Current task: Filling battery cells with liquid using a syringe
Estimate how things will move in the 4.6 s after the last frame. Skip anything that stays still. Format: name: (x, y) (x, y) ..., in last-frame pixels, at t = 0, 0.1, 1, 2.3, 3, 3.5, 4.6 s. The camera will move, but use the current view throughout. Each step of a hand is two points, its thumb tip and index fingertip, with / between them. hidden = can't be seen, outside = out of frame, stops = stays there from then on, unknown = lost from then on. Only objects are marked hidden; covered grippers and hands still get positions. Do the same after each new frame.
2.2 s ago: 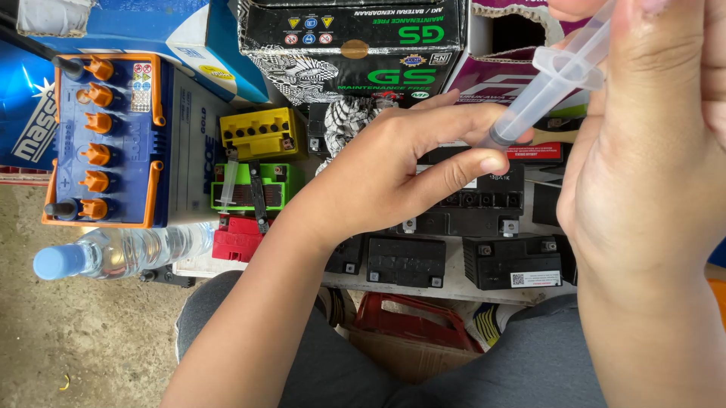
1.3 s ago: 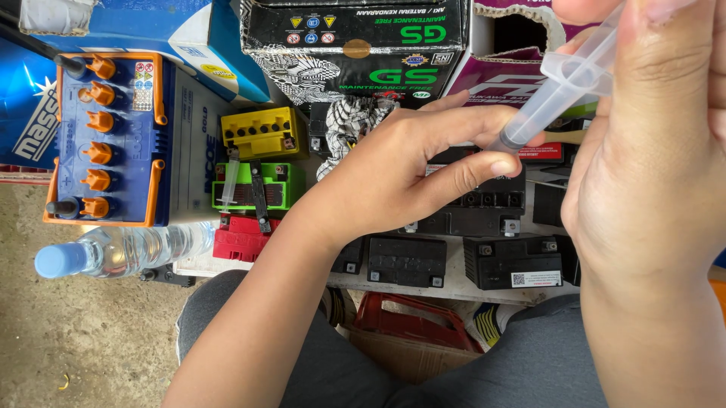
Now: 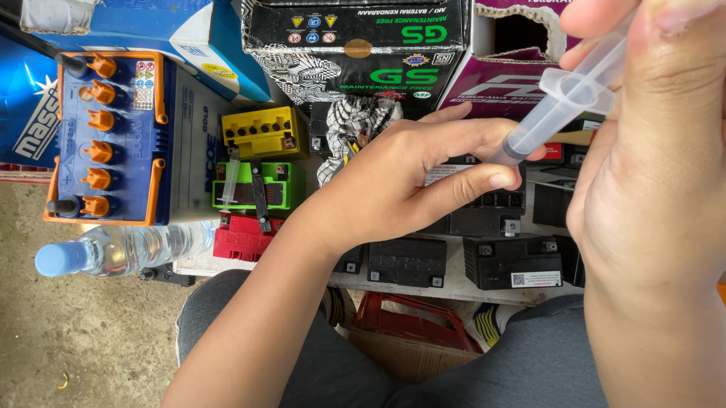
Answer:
clear plastic syringe with green needle hub: (556, 109) (555, 110) (562, 106) (619, 106) (587, 109) (587, 109) (598, 121)
left hand: (506, 183)/(529, 157) (502, 184)/(528, 155) (502, 178)/(529, 153) (539, 175)/(565, 148) (524, 173)/(543, 150) (520, 180)/(547, 146) (525, 187)/(557, 156)
right hand: outside/(604, 7) outside/(603, 9) (696, 14)/(599, 23) outside/(678, 50) outside/(663, 43) outside/(675, 40) outside/(685, 58)

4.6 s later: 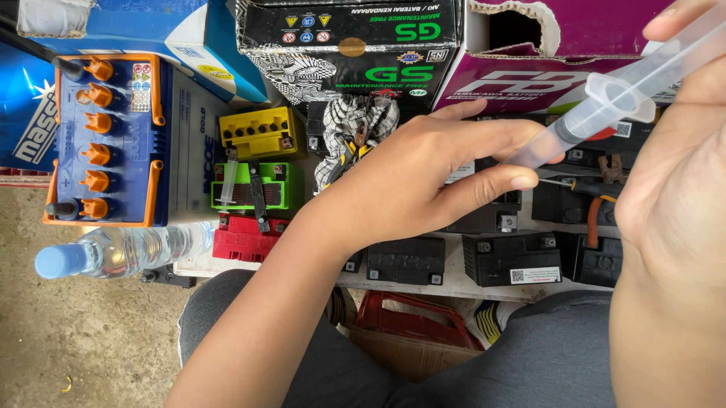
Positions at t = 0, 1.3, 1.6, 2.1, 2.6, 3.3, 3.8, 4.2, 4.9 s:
clear plastic syringe with green needle hub: (593, 113) (605, 114) (604, 113) (594, 114) (609, 122) (574, 124) (571, 121) (548, 112) (670, 104)
left hand: (522, 180)/(554, 149) (534, 173)/(562, 150) (530, 173)/(557, 150) (523, 168)/(551, 151) (533, 180)/(564, 153) (514, 180)/(540, 167) (516, 177)/(535, 171) (514, 174)/(538, 163) (424, 270)/(443, 130)
right hand: outside/(680, 49) outside/(707, 39) outside/(715, 35) outside/(709, 31) outside/(725, 23) outside/(683, 6) outside/(695, 10) (577, 50)/(578, 35) outside

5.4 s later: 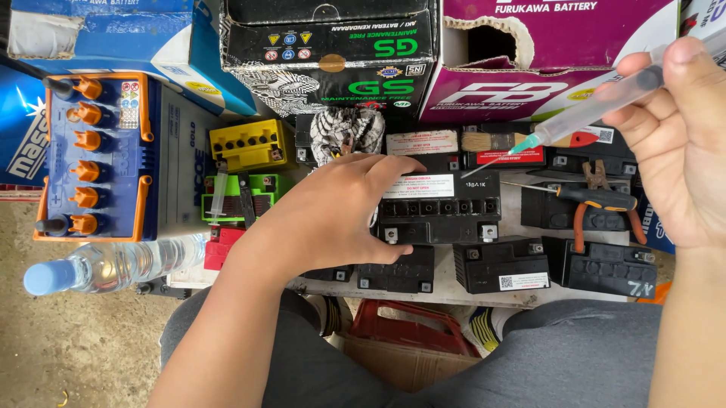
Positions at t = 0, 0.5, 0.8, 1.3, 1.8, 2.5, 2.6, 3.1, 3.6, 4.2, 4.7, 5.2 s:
clear plastic syringe with green needle hub: (601, 103) (604, 111) (607, 122) (602, 132) (594, 139) (588, 147) (588, 147) (586, 151) stops
right hand: (677, 50)/(654, 58) (679, 58)/(651, 54) (674, 71)/(661, 59) (654, 87)/(638, 79) (630, 105)/(618, 94) (634, 113)/(625, 98) (635, 116)/(626, 101) (632, 118)/(626, 106) (630, 119)/(622, 108) (625, 124)/(622, 113) (626, 127)/(622, 111) (633, 134)/(692, 66)

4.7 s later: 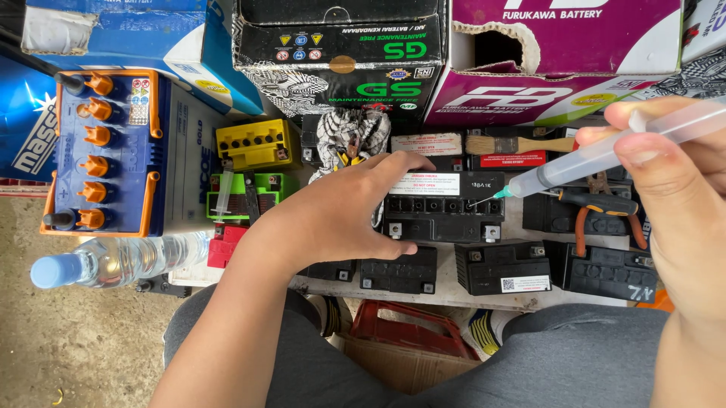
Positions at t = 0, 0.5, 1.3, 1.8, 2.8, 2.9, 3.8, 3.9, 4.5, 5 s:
clear plastic syringe with green needle hub: (590, 159) (588, 157) (608, 164) (610, 187) outside outside outside outside outside outside
left hand: (407, 253)/(424, 170) (409, 252)/(426, 170) (408, 251)/(424, 170) (421, 261)/(435, 162) (624, 382)/(640, 329) outside/(676, 372) outside outside outside outside/(694, 396)
right hand: (631, 133)/(627, 118) (638, 140)/(696, 75) (683, 136)/(664, 104) (666, 179)/(661, 141) (646, 347)/outside (646, 386)/outside outside outside (700, 403)/(718, 387) (682, 383)/(704, 376)

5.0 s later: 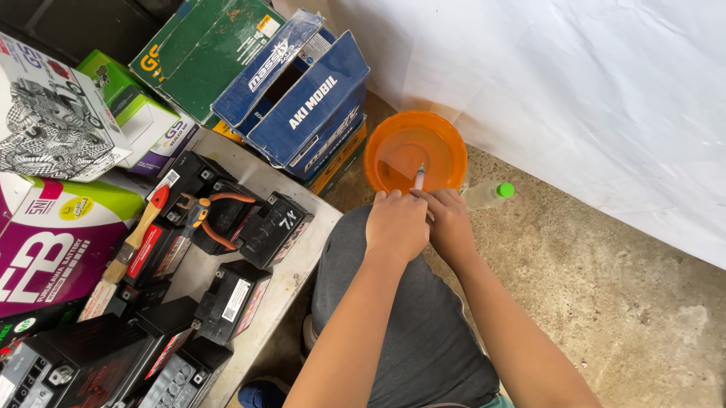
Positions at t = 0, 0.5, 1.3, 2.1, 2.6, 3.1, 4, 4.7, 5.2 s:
left hand: (417, 217)/(418, 213) (414, 214)/(418, 208) (411, 211)/(415, 194) (409, 214)/(414, 198) (407, 217)/(413, 212) (406, 219)/(414, 216) (407, 220)/(418, 215) (412, 222)/(414, 218) (416, 223)/(412, 227)
right hand: (418, 208)/(414, 193) (422, 204)/(416, 192) (428, 192)/(416, 186) (424, 191)/(415, 182) (419, 192)/(416, 181) (419, 193)/(417, 181) (419, 192)/(417, 180) stops

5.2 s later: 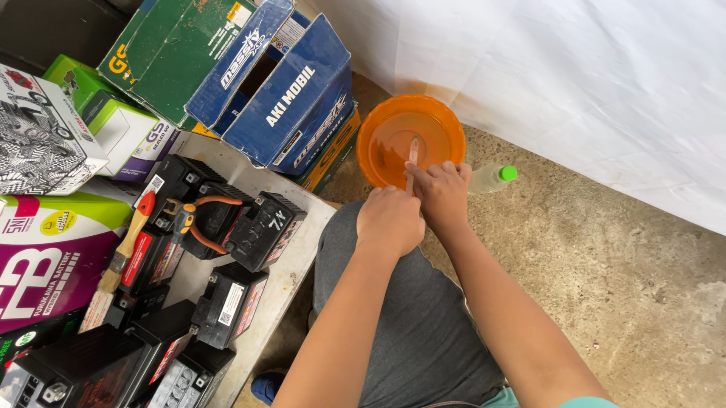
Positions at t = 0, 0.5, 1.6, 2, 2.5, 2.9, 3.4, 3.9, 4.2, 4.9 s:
clear plastic syringe with green needle hub: (412, 159) (412, 159) (412, 159) (412, 160) (412, 160) (412, 159) (411, 159) (411, 159) (407, 157) (384, 155)
left hand: (411, 216)/(407, 220) (406, 217)/(405, 230) (407, 218)/(406, 227) (409, 216)/(407, 227) (408, 217)/(406, 229) (408, 218)/(407, 227) (407, 217)/(406, 228) (406, 219)/(407, 229) (408, 219)/(406, 230) (382, 235)/(388, 226)
right hand: (419, 177)/(410, 170) (418, 178)/(410, 171) (418, 178)/(410, 171) (419, 178)/(410, 171) (419, 178)/(410, 170) (419, 177)/(409, 171) (418, 178)/(408, 171) (418, 178)/(408, 170) (417, 176)/(408, 172) (385, 172)/(382, 162)

